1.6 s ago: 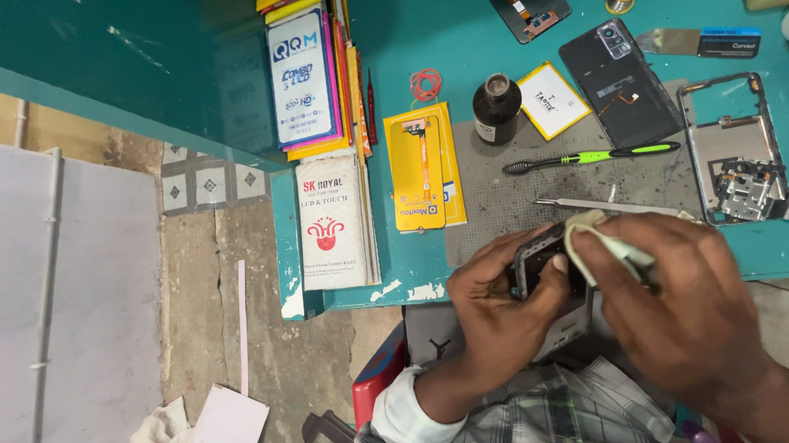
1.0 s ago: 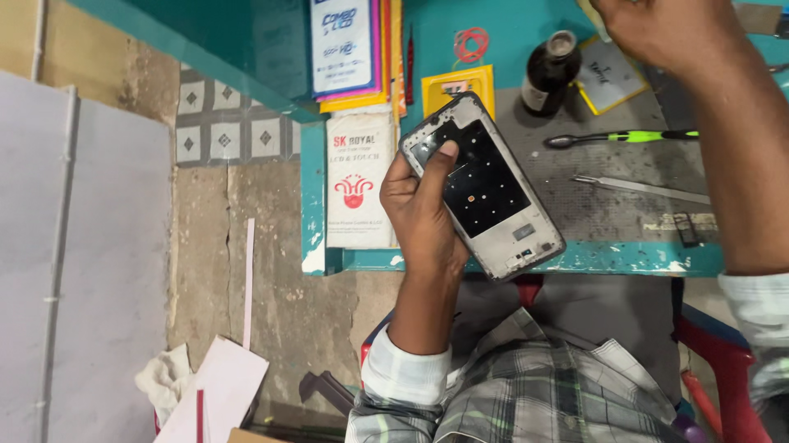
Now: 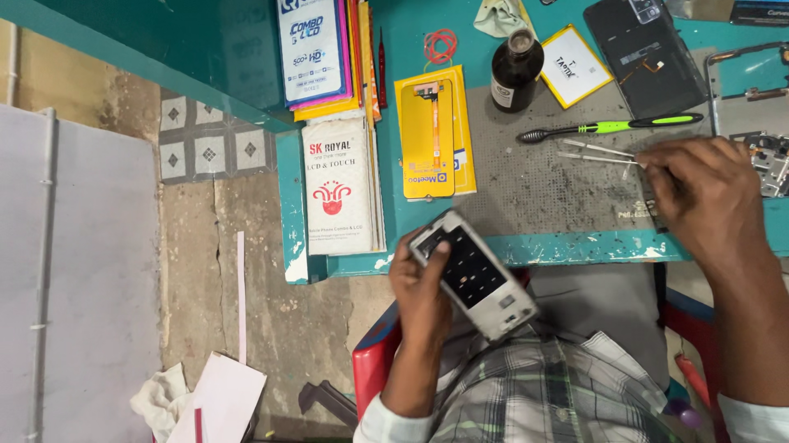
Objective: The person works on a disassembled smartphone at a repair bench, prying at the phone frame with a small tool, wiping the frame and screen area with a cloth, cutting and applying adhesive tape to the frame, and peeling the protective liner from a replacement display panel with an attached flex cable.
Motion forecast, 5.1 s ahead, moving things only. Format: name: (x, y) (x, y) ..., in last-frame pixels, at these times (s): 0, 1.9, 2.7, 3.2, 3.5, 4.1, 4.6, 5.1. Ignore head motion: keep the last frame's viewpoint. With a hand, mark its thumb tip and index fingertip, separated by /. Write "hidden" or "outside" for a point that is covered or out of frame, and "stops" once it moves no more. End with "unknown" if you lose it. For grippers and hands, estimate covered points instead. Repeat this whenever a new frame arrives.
silver and black phone frame: (472, 276) (530, 158) (534, 150) stops
metal tweezers: (610, 154) (635, 149) stops
yellow-lined display panel with flex cable: (427, 139) (427, 139) (429, 125) (430, 124) (438, 143) (437, 111) (423, 109) (415, 133)
white tape roll: hidden hidden hidden (547, 188) (573, 171) (562, 173) (593, 151) (580, 187)
left hand: (445, 245)/(433, 230) (562, 210)/(509, 154) (455, 146)/(394, 110) (451, 159)/(392, 116) (458, 169)/(389, 127) (469, 133)/(414, 104) (472, 129)/(451, 103) (569, 217)/(560, 186)
right hand: (654, 173)/(653, 170) outside unknown

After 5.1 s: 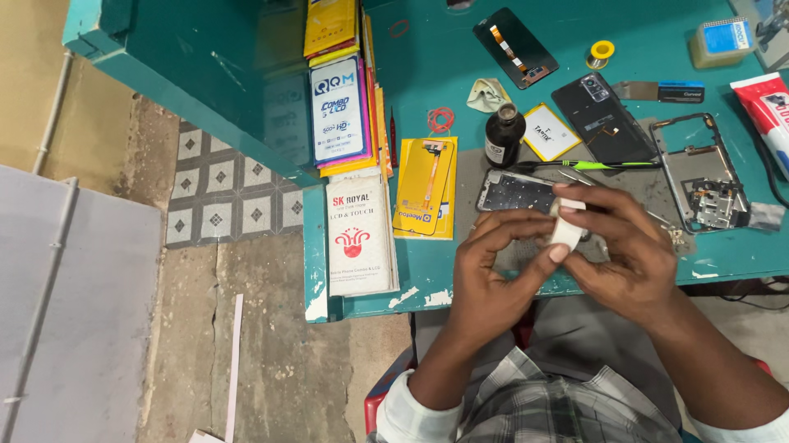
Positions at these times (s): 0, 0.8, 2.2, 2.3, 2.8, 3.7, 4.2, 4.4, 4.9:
white tape roll: (567, 225) (574, 226) (559, 208) (560, 207) (570, 207) (572, 211) (567, 215) (565, 216) (571, 213)
left hand: (561, 251)/(550, 226) (571, 265)/(563, 236) (535, 225)/(530, 214) (535, 225)/(530, 214) (545, 221)/(541, 211) (544, 226)/(542, 214) (536, 222)/(537, 216) (533, 225)/(530, 221) (541, 227)/(541, 213)
right hand: (550, 252)/(571, 201) (595, 254)/(613, 156) (561, 228)/(565, 208) (559, 229)/(563, 207) (564, 232)/(568, 211) (563, 240)/(566, 216) (558, 243)/(560, 218) (557, 244)/(559, 219) (563, 240)/(566, 217)

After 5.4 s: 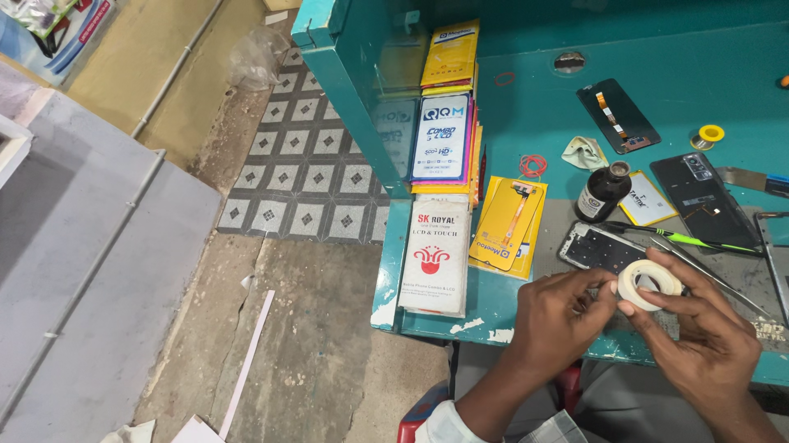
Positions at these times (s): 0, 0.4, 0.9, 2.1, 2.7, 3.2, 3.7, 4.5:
white tape roll: (648, 285) (647, 285) (648, 285) (624, 308) (659, 310) (632, 306) (612, 314) (593, 318)
left hand: (614, 290)/(609, 278) (612, 292)/(606, 279) (616, 292)/(616, 278) (617, 298)/(608, 283) (547, 42)/(519, 37) (635, 358)/(623, 311) (613, 341)/(609, 319) (601, 340)/(591, 323)
right hand: (630, 310)/(643, 290) (631, 308)/(642, 286) (631, 310)/(644, 288) (614, 318)/(614, 288) (650, 321)/(656, 294) (621, 329)/(641, 290) (634, 322)/(631, 306) (619, 327)/(613, 315)

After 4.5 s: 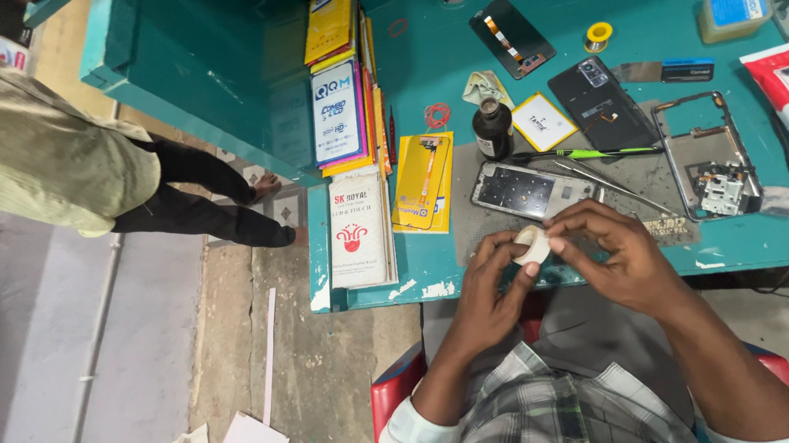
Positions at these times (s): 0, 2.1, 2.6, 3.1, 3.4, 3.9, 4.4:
white tape roll: (531, 246) (630, 263) (645, 265) (549, 332) (570, 318) (564, 329) (541, 324)
small metal blade: hidden (170, 2) (522, 209) stops
left hand: (536, 266)/(529, 251) (282, 23)/(278, 24) (502, 238)/(508, 205) (559, 358)/(528, 318) (544, 350)/(472, 283) (544, 358)/(499, 313) (548, 367)/(531, 331)
right hand: (557, 247)/(551, 237) (671, 261)/(672, 261) (682, 265)/(683, 268) (576, 325)/(570, 313) (599, 312)/(594, 300) (592, 323)/(582, 311) (556, 317)/(546, 306)

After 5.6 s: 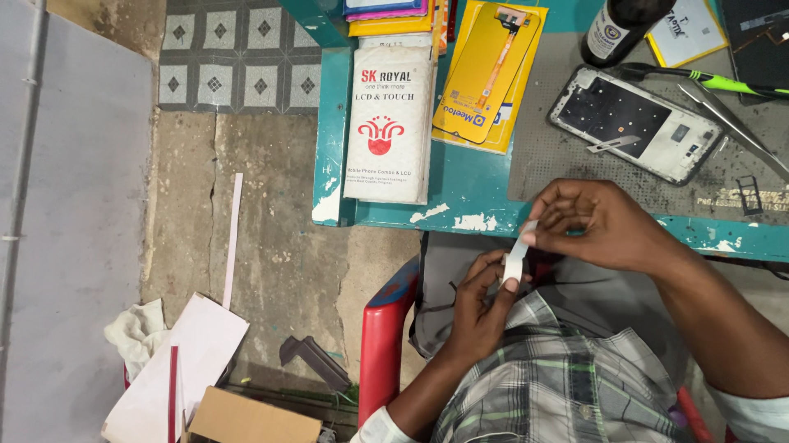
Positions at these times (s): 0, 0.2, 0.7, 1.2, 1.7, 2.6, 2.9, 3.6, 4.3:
white tape roll: (513, 271) (516, 269) (507, 264) (511, 262) (511, 271) (516, 234) stops
short strip of translucent white tape: (524, 239) (529, 241) (527, 239) (525, 233) (529, 237) (524, 189) (524, 187) (525, 182) (527, 179)
left hand: (515, 278)/(527, 276) (520, 282)/(526, 282) (521, 260)/(517, 273) (519, 261)/(522, 268) (519, 269)/(519, 276) (528, 243)/(511, 229) (535, 241)/(513, 237) stops
right hand: (534, 239)/(534, 224) (535, 243)/(536, 206) (544, 232)/(536, 219) (533, 219)/(532, 209) (535, 221)/(533, 213) (530, 174)/(532, 163) (527, 173)/(531, 162) (535, 176)/(539, 135) (546, 225)/(528, 174)

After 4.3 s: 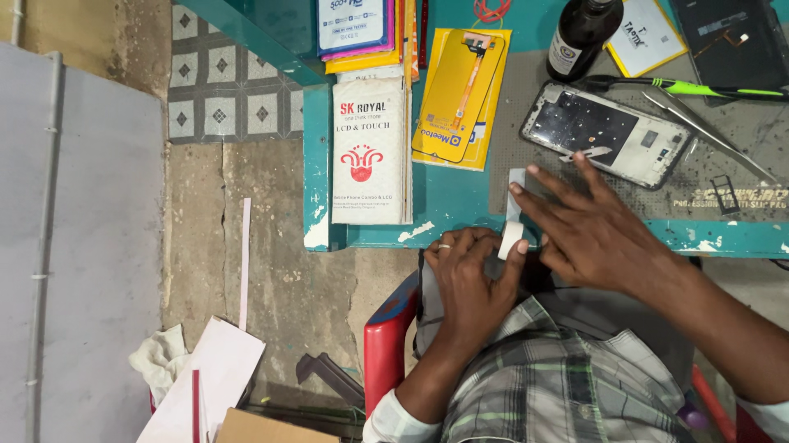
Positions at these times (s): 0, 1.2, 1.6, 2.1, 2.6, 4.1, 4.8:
white tape roll: (510, 240) (513, 243) (513, 243) (512, 242) (505, 250) (484, 257) (481, 236)
small metal blade: (589, 154) (520, 204) (515, 208) (516, 209) (513, 208) (572, 198) (538, 213)
left hand: (525, 245)/(506, 247) (529, 250)/(508, 244) (530, 250)/(508, 245) (528, 249)/(506, 245) (521, 251)/(507, 248) (496, 266)/(485, 255) (485, 261)/(481, 238)
right hand: (539, 232)/(517, 183) (540, 223)/(535, 205) (546, 231)/(528, 212) (557, 235)/(520, 210) (553, 234)/(519, 208) (592, 215)/(583, 195) (563, 235)/(562, 228)

